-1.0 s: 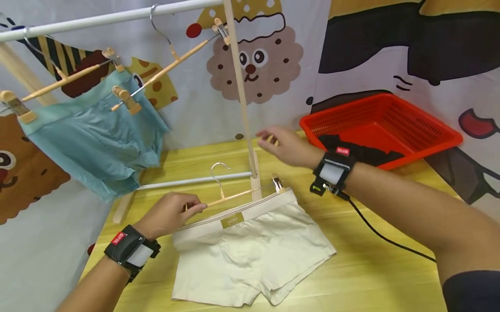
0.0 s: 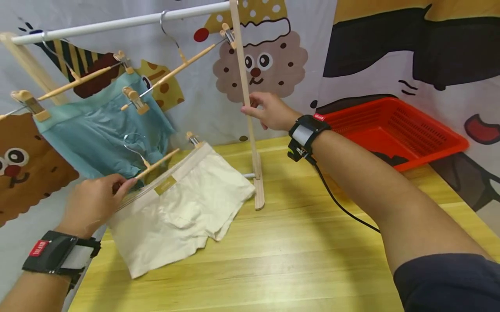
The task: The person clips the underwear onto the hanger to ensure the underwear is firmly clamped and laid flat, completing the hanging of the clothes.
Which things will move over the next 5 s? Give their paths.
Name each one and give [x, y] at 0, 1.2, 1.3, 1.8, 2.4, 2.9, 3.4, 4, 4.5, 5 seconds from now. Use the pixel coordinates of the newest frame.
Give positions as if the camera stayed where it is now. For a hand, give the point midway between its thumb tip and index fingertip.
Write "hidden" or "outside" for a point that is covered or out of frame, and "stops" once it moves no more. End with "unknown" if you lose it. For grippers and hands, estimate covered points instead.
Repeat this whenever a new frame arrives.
cream boxer briefs: [181, 208] [135, 131] [135, 134] [137, 134] [132, 134] stops
wooden clip hanger: [149, 169] [96, 78] [98, 81] [101, 82] stops
black boxer briefs: [391, 159] [391, 159] [391, 159] [391, 159] [391, 159] [391, 159] [391, 159] [391, 159] [351, 162] [347, 157]
left hand: [132, 187] [75, 95] [77, 97] [78, 79] [248, 175] [302, 220] [302, 235] [301, 238] stops
right hand: [244, 109] [245, 109] [246, 110] [244, 109] [245, 110] [244, 110] [244, 109] [337, 129] [337, 155] [350, 156]

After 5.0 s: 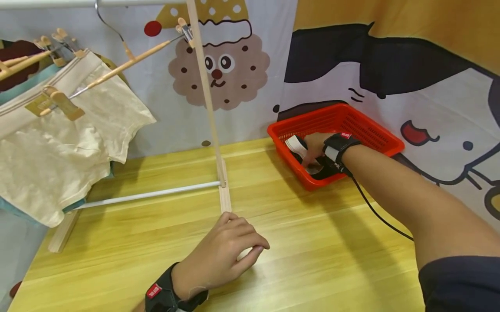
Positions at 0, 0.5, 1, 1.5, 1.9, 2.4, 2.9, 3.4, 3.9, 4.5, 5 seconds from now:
black boxer briefs: [312, 163] [314, 147] [298, 122] [259, 167] [256, 183] [254, 211] [242, 199] [245, 200] [245, 199] [255, 263] [247, 260]
left hand: [269, 251] [266, 246] [260, 234] [230, 188] [237, 207] [227, 206] [195, 193] [178, 176] [175, 179] [198, 228] [195, 226]
right hand: [311, 159] [314, 121] [301, 87] [264, 120] [266, 148] [273, 154] [283, 152] [284, 159] [284, 164] [286, 214] [280, 211]

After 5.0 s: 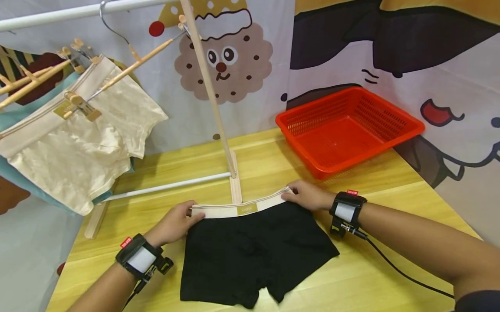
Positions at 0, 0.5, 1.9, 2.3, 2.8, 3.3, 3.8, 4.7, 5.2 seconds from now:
wooden clip hanger: [138, 62] [138, 62] [138, 62] [140, 63] [132, 64] [107, 55] [120, 102] [202, 188] [232, 194]
left hand: [205, 215] [198, 223] [110, 71] [116, 87] [102, 87] [73, 82] [85, 129] [173, 208] [204, 207]
right hand: [288, 200] [295, 202] [299, 207] [299, 207] [299, 207] [299, 207] [299, 206] [281, 185] [278, 184]

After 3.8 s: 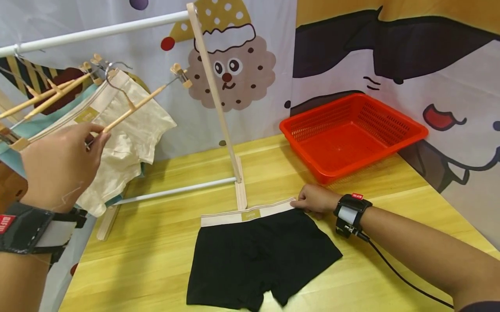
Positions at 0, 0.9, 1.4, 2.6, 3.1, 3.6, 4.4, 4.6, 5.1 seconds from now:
wooden clip hanger: [134, 109] [208, 190] [237, 197] [245, 197] [242, 197] [244, 199] stops
left hand: [102, 134] [180, 208] [209, 208] [227, 205] [272, 201] [278, 207] [288, 204] stops
right hand: [302, 210] [285, 188] [281, 187] [288, 186] stops

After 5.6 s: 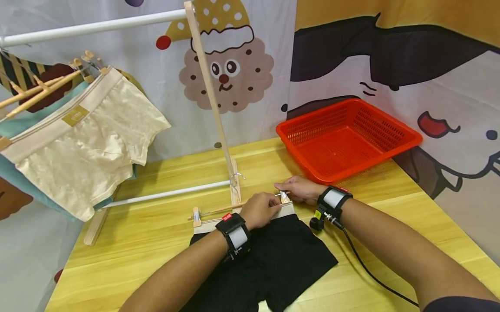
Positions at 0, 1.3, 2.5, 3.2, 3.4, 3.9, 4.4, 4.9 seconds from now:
left hand: [285, 209] [215, 220] [196, 231] [198, 228] [199, 229] [198, 228] [196, 224] [194, 225]
right hand: [282, 192] [281, 194] [206, 209] [196, 204] stops

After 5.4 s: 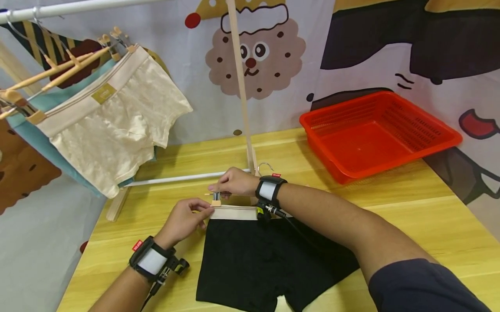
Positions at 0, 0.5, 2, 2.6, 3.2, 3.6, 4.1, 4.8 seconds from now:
black boxer briefs: [270, 257] [266, 257] [271, 260] [270, 259] [260, 259] [205, 225] [136, 152] [134, 127]
wooden clip hanger: [255, 194] [254, 193] [261, 200] [261, 201] [243, 198] [192, 168] [118, 88] [99, 65]
left hand: [215, 212] [212, 210] [219, 196] [244, 207] [223, 209] [166, 183] [82, 108] [68, 86]
right hand: [217, 195] [214, 194] [253, 87] [241, 96] [242, 101] stops

